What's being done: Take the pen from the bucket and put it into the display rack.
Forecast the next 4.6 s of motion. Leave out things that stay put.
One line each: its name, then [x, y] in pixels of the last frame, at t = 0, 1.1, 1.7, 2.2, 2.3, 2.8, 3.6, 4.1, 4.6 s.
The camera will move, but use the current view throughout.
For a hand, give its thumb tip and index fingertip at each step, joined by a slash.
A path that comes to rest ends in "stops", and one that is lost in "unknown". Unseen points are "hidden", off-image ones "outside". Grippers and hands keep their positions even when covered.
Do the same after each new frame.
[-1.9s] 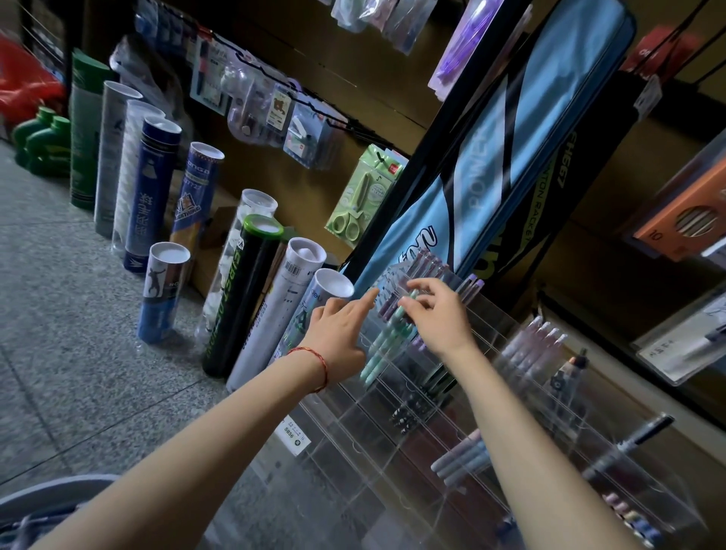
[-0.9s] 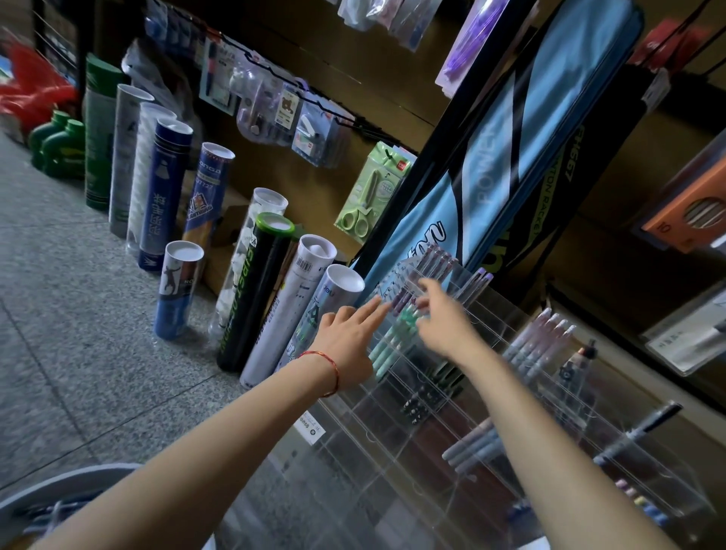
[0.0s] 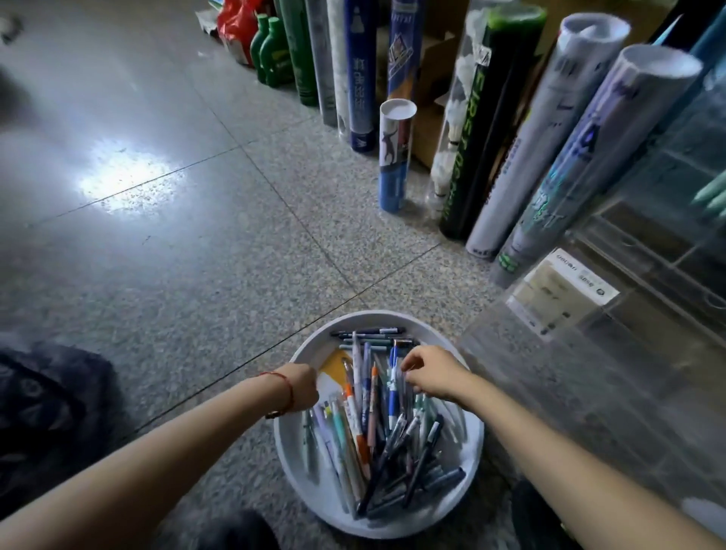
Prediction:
mint green pen: [307, 438] [300, 401] [297, 403] [353, 374] [361, 379] [372, 388] [432, 333] outside outside
mint green pen: [421, 420] [421, 420] [421, 420] [421, 420] [421, 420] [414, 426] [440, 316] outside outside
left hand: [309, 388]/[307, 388] [310, 437]/[299, 425] [301, 425]/[301, 435] [353, 390]/[349, 406] [360, 395]/[357, 418] [367, 408]/[377, 419] [442, 338]/[449, 337] outside outside
right hand: [409, 374]/[399, 378] [366, 416]/[352, 415] [387, 381]/[379, 376] [429, 386]/[418, 382] [436, 389]/[421, 388] [409, 397]/[413, 406] [434, 286]/[434, 293] outside outside

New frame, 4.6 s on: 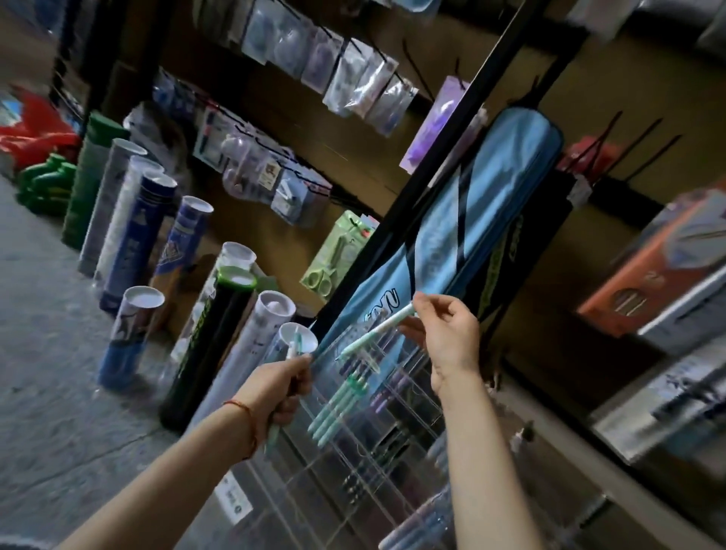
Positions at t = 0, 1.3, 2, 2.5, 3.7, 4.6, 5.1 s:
mint green pen: [285, 391] [300, 342] [329, 337] [346, 351] [314, 389] stops
mint green pen: [380, 329] [320, 403] stops
left hand: [312, 357]/[309, 379] [306, 331]/[315, 353] [324, 334]/[331, 354] [320, 387]/[319, 343] [283, 381]/[300, 351] outside outside
right hand: [416, 293]/[419, 301] [334, 361]/[338, 385] [337, 319]/[322, 313] [356, 316]/[356, 314] [349, 303]/[350, 305] outside outside

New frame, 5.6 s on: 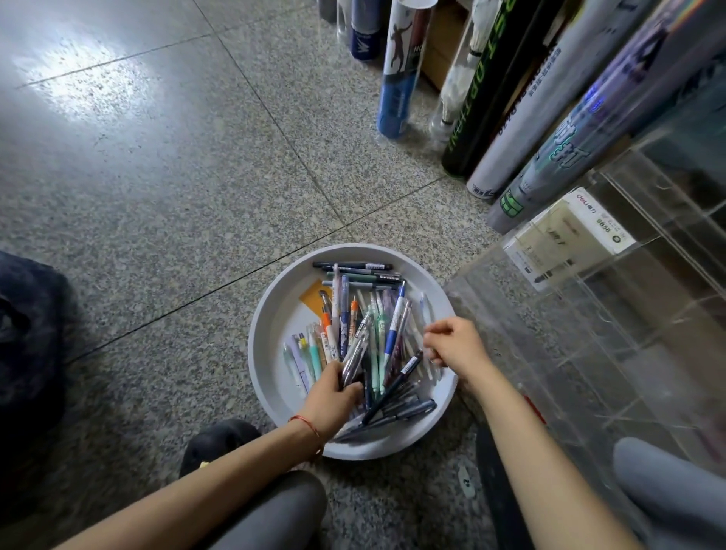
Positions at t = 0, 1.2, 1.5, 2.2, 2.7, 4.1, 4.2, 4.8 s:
dark blue pen with silver top: [353, 357] [370, 366] [485, 255] hidden outside hidden hidden hidden
dark blue pen with silver top: [347, 361] [355, 373] [435, 260] outside outside outside outside hidden
left hand: [359, 378]/[355, 373] [369, 358]/[380, 388] [452, 237]/[478, 271] outside outside outside outside unknown
right hand: [426, 338]/[423, 337] [383, 322]/[375, 327] [509, 196]/[502, 205] unknown

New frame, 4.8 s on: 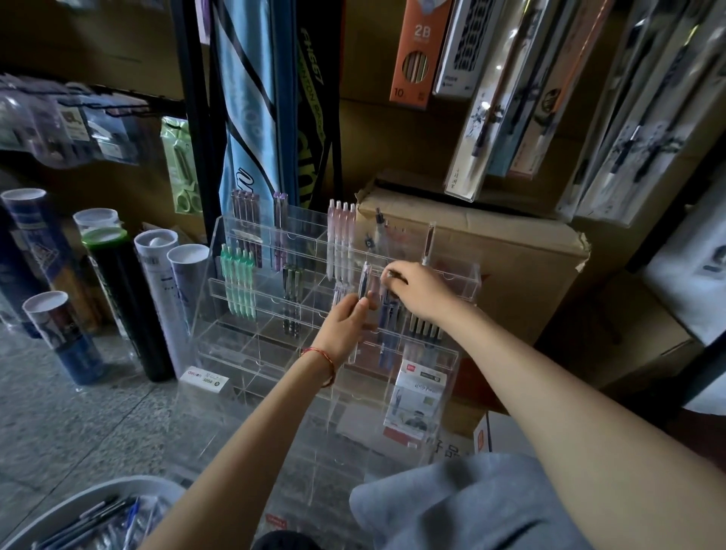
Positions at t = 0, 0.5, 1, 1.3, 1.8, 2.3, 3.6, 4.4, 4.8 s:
dark blue pen with silver top: [386, 308] [383, 322] [374, 324] stops
dark blue pen with silver top: [362, 289] [358, 286] [368, 291] [372, 285] [382, 280] [371, 302] [350, 327] stops
blue and white pen: [66, 549] [66, 549] [66, 549] [66, 549] [66, 549] [66, 549] [66, 549] [66, 549] [83, 546]
left hand: [364, 295]/[377, 305] [364, 294]/[376, 305] [372, 307]/[381, 321] [374, 302]/[385, 313] [357, 321]/[373, 296] [349, 334]/[364, 286] [163, 400]/[182, 382] outside outside
right hand: [384, 275]/[381, 287] [379, 299]/[380, 302] [370, 282]/[359, 272] [375, 274]/[368, 260] [387, 261]/[385, 252] [379, 272]/[372, 279] [237, 311]/[227, 309] outside outside

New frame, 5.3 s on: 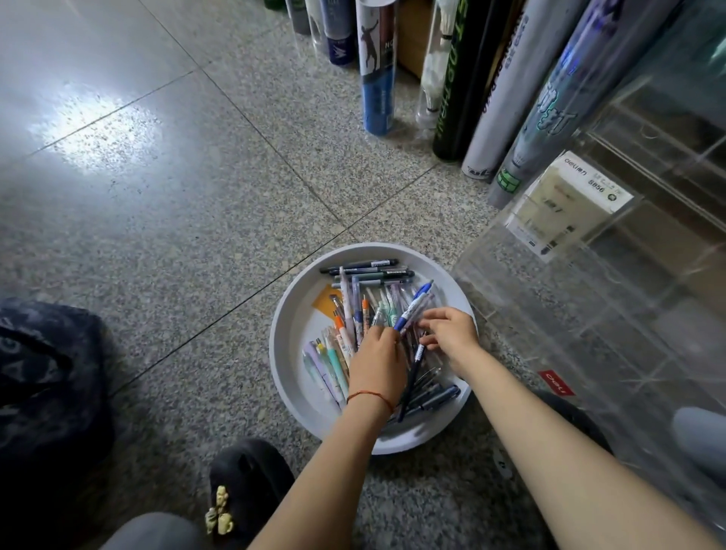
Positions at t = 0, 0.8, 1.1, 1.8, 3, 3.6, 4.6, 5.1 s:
purple pen with silver top: [378, 322] [374, 325] [373, 327] [421, 270] hidden hidden hidden hidden
purple pen with silver top: hidden [379, 329] [379, 329] [416, 268] hidden outside hidden hidden
blue and white pen: [411, 310] [382, 305] [382, 305] hidden hidden hidden hidden hidden
left hand: [396, 336]/[396, 335] [400, 355]/[395, 343] [389, 353]/[394, 344] [437, 286]/[455, 293] unknown
right hand: [432, 325]/[422, 318] [412, 332]/[422, 322] [413, 330]/[418, 327] [452, 307]/[457, 325] unknown

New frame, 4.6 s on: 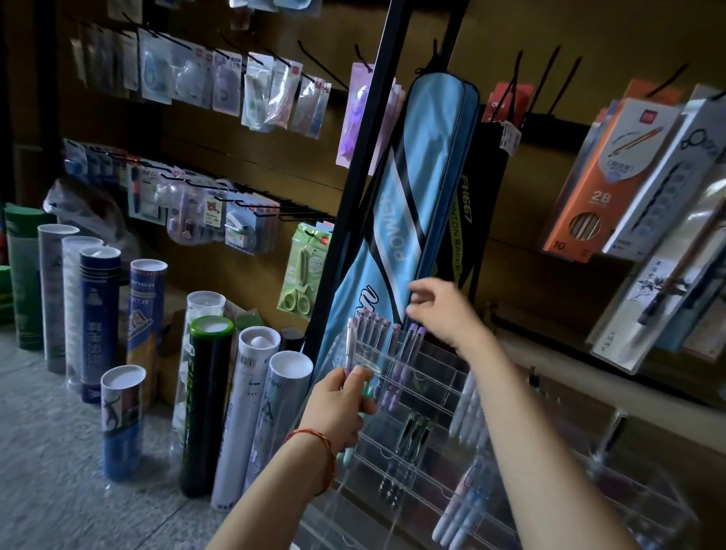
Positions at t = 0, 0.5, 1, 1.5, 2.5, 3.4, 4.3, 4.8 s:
purple pen with silver top: [399, 363] [399, 363] [399, 363] [399, 363] [399, 363] hidden [417, 346] [421, 342]
purple pen with silver top: [349, 349] [392, 339] [390, 330] [408, 287] [416, 355] [428, 338] [393, 345] [391, 346]
left hand: [360, 363]/[376, 374] [388, 354]/[406, 372] [379, 355]/[397, 358] [369, 398]/[366, 357] [408, 393]/[404, 353] [424, 368]/[416, 309] [397, 326]/[399, 323] [400, 320]/[398, 321]
right hand: [406, 308]/[404, 286] [395, 328]/[377, 318] [396, 304]/[387, 301] [416, 264]/[415, 256] [422, 346]/[430, 343] [425, 335]/[429, 343] [402, 304]/[405, 310] [413, 289]/[409, 297]

